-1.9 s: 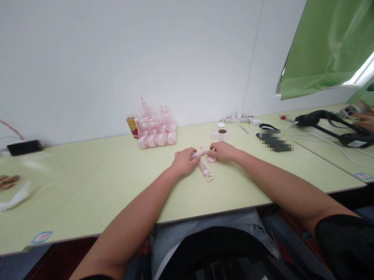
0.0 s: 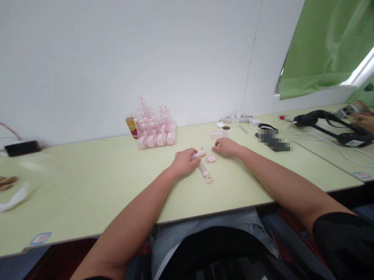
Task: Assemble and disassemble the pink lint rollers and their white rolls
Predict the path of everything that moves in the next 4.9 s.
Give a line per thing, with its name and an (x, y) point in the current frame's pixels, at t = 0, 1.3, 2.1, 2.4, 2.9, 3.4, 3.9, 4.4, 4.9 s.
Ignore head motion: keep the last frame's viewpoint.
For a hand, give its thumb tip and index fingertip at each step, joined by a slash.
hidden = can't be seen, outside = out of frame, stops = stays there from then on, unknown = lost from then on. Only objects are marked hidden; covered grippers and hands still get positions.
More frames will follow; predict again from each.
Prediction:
white lint roll: (226, 133) (230, 130) (233, 128) (234, 127) (233, 126) (231, 123) stops
pink roller bracket: (199, 155) (200, 155) (199, 155) (199, 154) (199, 155) (199, 155) (199, 155) (199, 154) (191, 149)
clear pink roller handle: (205, 171) (205, 172) (204, 172) (204, 172) (204, 172) (204, 171) (204, 171) (203, 171) (200, 157)
left hand: (200, 159)/(198, 154) (199, 160)/(198, 154) (199, 160)/(198, 154) (199, 159)/(198, 154) (199, 159)/(198, 154) (199, 160)/(197, 154) (199, 160)/(197, 154) (197, 158)/(197, 153) (189, 152)/(189, 154)
right hand: (213, 148)/(217, 147) (222, 145)/(226, 145) unknown

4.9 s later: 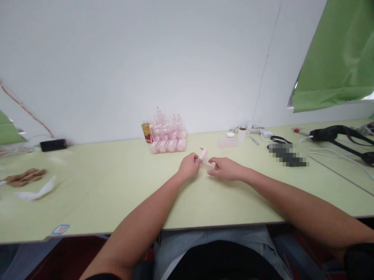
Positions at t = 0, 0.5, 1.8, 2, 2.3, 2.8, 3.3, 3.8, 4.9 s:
pink roller bracket: (202, 156) (197, 155) (199, 153) (206, 156) (208, 158) (223, 149) (226, 146) stops
clear pink roller handle: (210, 164) (208, 157) (224, 149) (221, 148) (218, 155) (216, 157) (214, 158) (212, 160) (212, 161)
left hand: (200, 159)/(200, 161) (199, 151)/(206, 154) (202, 150)/(204, 152) (206, 157)/(206, 159) (207, 161)/(206, 158) (206, 160)/(202, 151) (206, 162)/(205, 155) (211, 164)/(212, 157) (214, 164)/(212, 161)
right hand: (209, 171)/(210, 166) (216, 164)/(213, 162) (220, 154)/(223, 156) (218, 155)/(216, 150) (216, 161)/(213, 157) (234, 149)/(233, 148) (236, 149)/(235, 148) (216, 166)/(216, 161) (212, 154)/(216, 158)

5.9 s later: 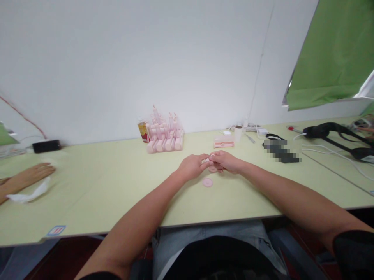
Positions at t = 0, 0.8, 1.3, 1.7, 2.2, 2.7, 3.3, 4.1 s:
clear pink roller handle: (207, 161) (194, 152) (200, 144) (222, 137) (243, 137) (240, 138) (241, 137) (240, 134)
round pink end cap: (213, 169) (213, 169) (213, 169) (213, 169) (216, 166) (230, 154) (231, 148) (231, 148)
round pink end cap: (208, 183) (208, 183) (208, 183) (208, 183) (210, 180) (217, 164) (223, 150) (221, 148)
left hand: (212, 163)/(210, 161) (200, 153)/(198, 149) (195, 146)/(190, 145) (210, 162)/(207, 153) (213, 180)/(218, 172) (221, 160)/(227, 158) (224, 148)/(223, 143) (218, 147)/(216, 149)
right hand: (208, 159)/(214, 163) (242, 144)/(243, 146) unknown

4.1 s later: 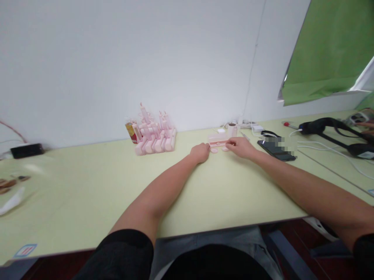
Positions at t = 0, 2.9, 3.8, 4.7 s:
pink lint roller with clear handle: (143, 118) (134, 76) (186, 153) (172, 150)
translucent roller cover: hidden (138, 89) (194, 160) (181, 154)
white lint roll: hidden (139, 87) (192, 158) (179, 153)
left hand: (211, 148)/(209, 149) (123, 46)/(117, 50) (186, 149)/(180, 140) (171, 146)/(170, 147)
right hand: (228, 145)/(228, 146) (200, 182)/(196, 171) (194, 160)/(191, 156) (205, 144)/(208, 135)

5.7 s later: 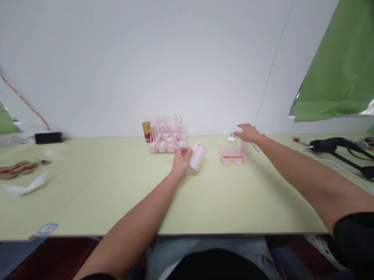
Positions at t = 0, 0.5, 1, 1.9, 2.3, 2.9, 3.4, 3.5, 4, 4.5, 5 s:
pink lint roller with clear handle: (192, 152) (191, 154) (192, 154) (192, 156) (189, 151) (169, 146) (187, 151) (197, 156) (207, 171) (209, 187) (208, 185)
translucent roller cover: (199, 158) (199, 159) (199, 160) (200, 161) (197, 156) (200, 154) (202, 154) (203, 154) (208, 154) stops
white lint roll: (198, 157) (198, 159) (198, 159) (199, 160) (197, 155) (182, 146) (197, 152) (208, 159) (218, 164) (213, 170) (208, 168)
left hand: (194, 149)/(190, 150) (193, 149)/(191, 150) (194, 150)/(191, 150) (194, 150)/(192, 151) (189, 147)/(188, 148) (172, 140)/(173, 140) (191, 147)/(191, 148) (201, 153)/(200, 153) (195, 150)/(195, 148) (207, 167)/(204, 166) (207, 164)/(204, 167)
right hand: (235, 133)/(239, 127) (242, 139)/(239, 135) (243, 141)/(239, 138) (239, 130)/(242, 123) (195, 154)/(198, 147) (206, 156)/(199, 147) (202, 154)/(199, 153) (205, 161)/(202, 157) (215, 164)/(213, 164) (215, 174)/(208, 171) (211, 168)/(210, 172)

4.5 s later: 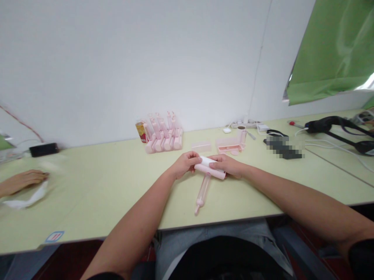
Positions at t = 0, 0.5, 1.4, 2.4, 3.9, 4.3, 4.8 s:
pink lint roller with clear handle: (206, 180) (205, 178) (201, 179) (209, 178) (204, 214) stops
white lint roll: (209, 163) (204, 162) (201, 163) (204, 162) (207, 168) (208, 166) (209, 160)
left hand: (202, 161)/(200, 160) (202, 158)/(200, 161) (202, 157)/(199, 163) (197, 157)/(195, 162) (203, 161)/(201, 158) (201, 163)/(201, 156) (209, 181)/(203, 174)
right hand: (210, 167)/(204, 164) (207, 161)/(207, 166) (203, 161)/(203, 166) (215, 159)/(210, 157) (212, 160)/(207, 161) (213, 171)/(204, 160) (215, 162)/(210, 156)

